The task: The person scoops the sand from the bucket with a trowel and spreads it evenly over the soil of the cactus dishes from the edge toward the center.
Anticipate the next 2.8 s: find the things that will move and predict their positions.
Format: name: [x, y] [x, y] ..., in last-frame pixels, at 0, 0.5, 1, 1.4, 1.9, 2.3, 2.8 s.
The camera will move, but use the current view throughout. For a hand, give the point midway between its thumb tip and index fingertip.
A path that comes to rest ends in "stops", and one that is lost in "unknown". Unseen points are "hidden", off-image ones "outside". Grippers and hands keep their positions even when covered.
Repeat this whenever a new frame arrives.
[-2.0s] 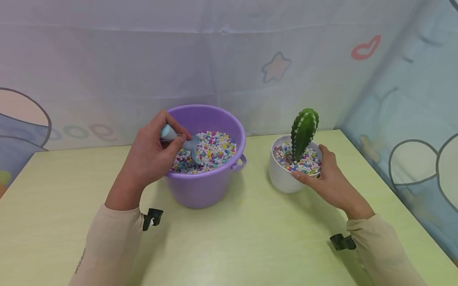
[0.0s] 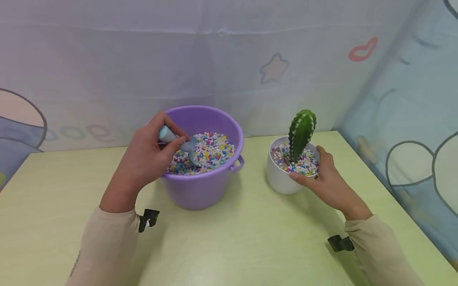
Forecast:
light blue trowel: [181, 143] [179, 141] [166, 132] [151, 135] [169, 137] [180, 126] [184, 135]
left hand: [183, 138] [180, 134] [167, 125] [152, 131] [162, 125] [177, 132] [183, 129]

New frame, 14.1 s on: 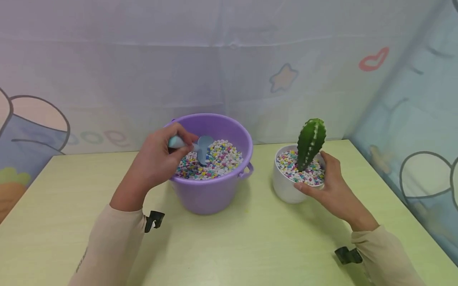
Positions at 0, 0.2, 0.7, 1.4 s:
left hand: [191, 148] [189, 140] [189, 135] [191, 153]

